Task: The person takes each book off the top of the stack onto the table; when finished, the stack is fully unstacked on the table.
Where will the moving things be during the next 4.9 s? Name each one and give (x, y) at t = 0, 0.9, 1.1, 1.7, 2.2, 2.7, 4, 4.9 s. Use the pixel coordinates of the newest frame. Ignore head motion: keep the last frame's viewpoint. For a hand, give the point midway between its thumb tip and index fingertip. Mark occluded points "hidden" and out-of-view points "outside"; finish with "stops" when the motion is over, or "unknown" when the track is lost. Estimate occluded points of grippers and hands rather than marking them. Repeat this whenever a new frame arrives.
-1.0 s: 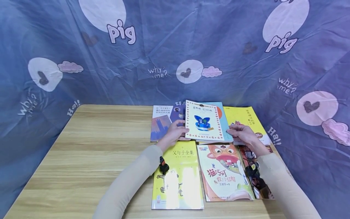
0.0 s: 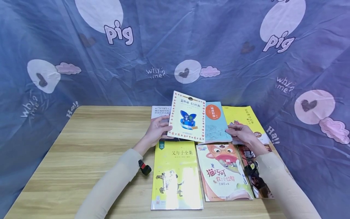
white book with blue butterfly cover: (188, 117) (155, 112) (146, 112) (129, 118) (129, 119) (130, 120) stops
left hand: (175, 122) (140, 119) (131, 120) (114, 123) (114, 124) (115, 125) (135, 122) (185, 126)

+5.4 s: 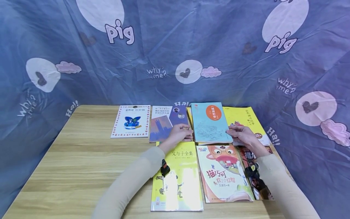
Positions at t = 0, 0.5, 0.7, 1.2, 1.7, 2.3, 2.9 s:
teal book with orange oval: (211, 122) (211, 122) (211, 122) (210, 122) (206, 121) (197, 118) (173, 114)
yellow 弟子规 book with cartoon figures: hidden hidden hidden hidden (225, 130) (219, 127) (209, 125)
left hand: (196, 130) (200, 131) (200, 132) (200, 131) (195, 128) (184, 125) (157, 125)

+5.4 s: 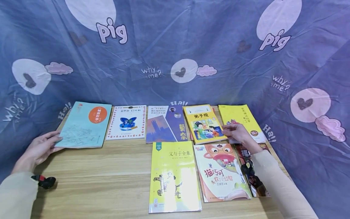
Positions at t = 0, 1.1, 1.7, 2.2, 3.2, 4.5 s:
yellow 弟子规 book with cartoon figures: (204, 124) (204, 124) (204, 123) (203, 123) (203, 123) (195, 120)
left hand: (63, 133) (84, 127) (141, 123) (172, 126) (192, 130) (186, 126)

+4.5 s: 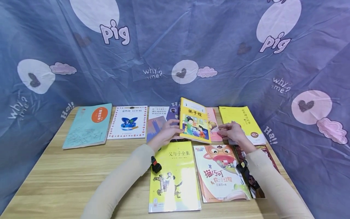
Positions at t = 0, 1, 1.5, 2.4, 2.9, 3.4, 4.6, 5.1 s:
yellow 弟子规 book with cartoon figures: (195, 121) (173, 114) (153, 119) (123, 151) (120, 168) (119, 172) (116, 171) (116, 171)
left hand: (186, 126) (158, 124) (137, 131) (103, 164) (100, 180) (100, 186) (146, 145) (175, 133)

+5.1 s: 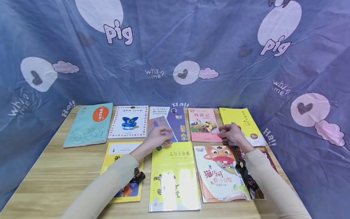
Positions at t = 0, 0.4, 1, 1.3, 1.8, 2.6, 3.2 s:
pink 西游记 book: (204, 125) (204, 125) (204, 125) (204, 124) (204, 124) (196, 122) (180, 119)
left hand: (176, 133) (187, 128) (193, 127) (194, 128) (197, 129) (188, 126) (168, 126)

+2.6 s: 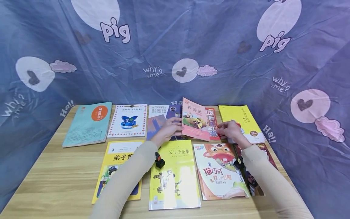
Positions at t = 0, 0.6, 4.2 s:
pink 西游记 book: (195, 120) (179, 117) (73, 177)
left hand: (187, 124) (167, 124) unknown

